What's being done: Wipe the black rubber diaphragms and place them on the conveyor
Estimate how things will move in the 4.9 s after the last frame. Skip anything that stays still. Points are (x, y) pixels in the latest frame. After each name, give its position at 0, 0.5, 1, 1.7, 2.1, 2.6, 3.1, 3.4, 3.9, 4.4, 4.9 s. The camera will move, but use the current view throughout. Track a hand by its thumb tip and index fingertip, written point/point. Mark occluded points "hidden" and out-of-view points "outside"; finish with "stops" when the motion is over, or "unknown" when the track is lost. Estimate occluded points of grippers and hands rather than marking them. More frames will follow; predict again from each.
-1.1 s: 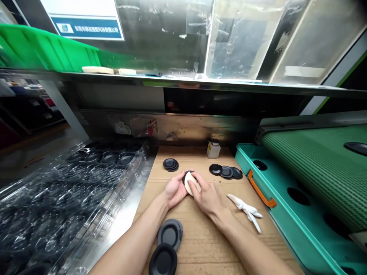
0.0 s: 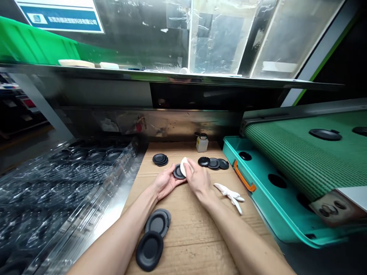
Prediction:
black rubber diaphragm: (179, 172) (171, 172) (167, 175) (173, 181) (175, 185) (178, 187) (180, 188) (180, 187) (179, 187) (170, 176) (178, 180)
white half-round sponge: (184, 166) (191, 172) (185, 184) (191, 186) hidden hidden hidden hidden hidden (192, 184) (192, 184)
left hand: (177, 165)/(183, 165) (169, 161)/(177, 162) (161, 161)/(176, 168) (176, 164)/(186, 175) (180, 168)/(186, 188) (182, 170)/(186, 192) (184, 170)/(187, 192) (184, 170)/(188, 193) (183, 170)/(187, 188) (173, 168)/(180, 172) (179, 168)/(187, 177)
right hand: (183, 170)/(184, 163) (195, 168)/(194, 165) (190, 176)/(190, 177) (192, 174)/(191, 177) (184, 177)/(179, 176) (186, 179)/(187, 185) (189, 181)/(191, 186) (189, 182)/(191, 186) (188, 180)/(188, 185) (205, 174)/(203, 177) (194, 173)/(190, 173)

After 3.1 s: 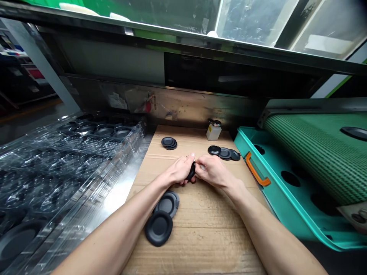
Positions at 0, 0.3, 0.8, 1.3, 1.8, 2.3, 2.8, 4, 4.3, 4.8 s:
black rubber diaphragm: (192, 171) (192, 170) (191, 170) (181, 158) (189, 163) (192, 167) (193, 169) (175, 137) (176, 139) (183, 159)
left hand: (195, 154)/(196, 177) (195, 154)/(197, 177) (193, 154)/(196, 173) (181, 152)/(189, 156) (189, 152)/(196, 162) (193, 154)/(198, 170) (196, 150)/(197, 174) (173, 139)/(167, 135) (174, 141)/(170, 137) (177, 145)/(176, 138)
right hand: (198, 166)/(201, 171) (199, 167)/(200, 171) (198, 165)/(198, 170) (216, 161)/(213, 164) (205, 159)/(200, 158) (197, 162)/(197, 168) (196, 163)/(194, 163) (197, 174)/(197, 166) stops

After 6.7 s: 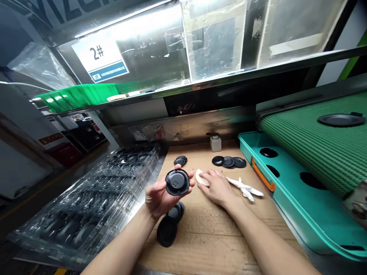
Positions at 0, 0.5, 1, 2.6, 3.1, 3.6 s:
black rubber diaphragm: (177, 182) (181, 175) (178, 158) hidden hidden hidden
small stack of black rubber diaphragms: (181, 160) (181, 160) (182, 160) hidden outside outside
left hand: (167, 183)/(182, 166) (175, 178)/(181, 161) (180, 165)/(182, 150) unknown

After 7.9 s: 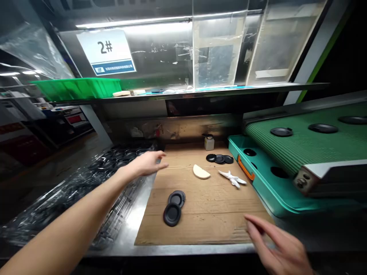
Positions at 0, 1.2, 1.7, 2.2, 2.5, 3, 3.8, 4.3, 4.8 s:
white half-round sponge: (201, 172) (200, 168) (203, 170) (206, 166) (208, 163) (202, 162) (198, 158) (198, 162) (206, 157)
pile of dark rubber diaphragms: (174, 208) (166, 193) stops
black rubber diaphragm: (281, 131) (281, 131) (281, 131) (248, 137) (194, 163) (194, 166) (194, 165) (195, 168) (199, 168)
left hand: (166, 168)/(163, 158) (170, 198)/(174, 187) (255, 139)/(251, 131) (262, 137)/(256, 138) (196, 156)/(195, 157) (193, 158)/(202, 158) (193, 160)/(200, 156) stops

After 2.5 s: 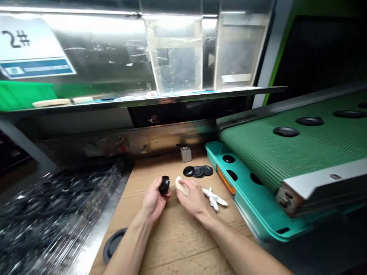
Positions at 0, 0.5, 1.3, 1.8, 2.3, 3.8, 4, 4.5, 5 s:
white half-round sponge: (181, 185) (169, 187) (166, 180) (169, 184) (178, 177) (178, 186) (177, 193) (180, 199) (176, 190)
black rubber diaphragm: (165, 185) (165, 190) (166, 187) (168, 189) (172, 189) (172, 188) (173, 189) stops
left hand: (165, 177)/(165, 177) (163, 179)/(174, 178) (164, 181)/(173, 175) (165, 182)/(172, 177) (166, 182)/(173, 179) (166, 181)/(172, 176) (168, 181)/(174, 177) (170, 182)/(178, 180) (170, 182)/(178, 181)
right hand: (179, 190)/(178, 182) (171, 196)/(168, 185) (167, 193)/(165, 185) (172, 192)/(170, 184) (179, 182)/(179, 171) (180, 181)/(180, 178) (178, 187)/(177, 187) (180, 192)/(178, 197) (179, 185)/(176, 184)

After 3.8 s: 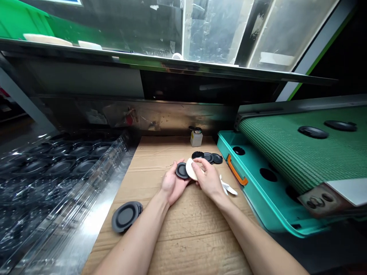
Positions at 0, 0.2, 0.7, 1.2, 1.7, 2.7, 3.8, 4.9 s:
white half-round sponge: (192, 169) (191, 176) (194, 183) (190, 173) (189, 166) (190, 177) (197, 162) (191, 173)
black rubber diaphragm: (182, 170) (183, 172) (185, 173) (184, 174) (184, 175) (183, 174) (186, 171) (174, 201)
left hand: (178, 162)/(184, 158) (180, 162)/(186, 160) (182, 164)/(190, 163) (181, 164)/(190, 164) (180, 165)/(190, 164) (182, 164)/(189, 164) (179, 164)/(186, 164) (172, 193)/(175, 188)
right hand: (194, 164)/(192, 162) (191, 170)/(189, 170) (193, 176)/(189, 179) (192, 168)/(188, 167) (190, 168)/(189, 161) (193, 170)/(189, 170) (202, 159)/(201, 160) (191, 174)/(191, 169)

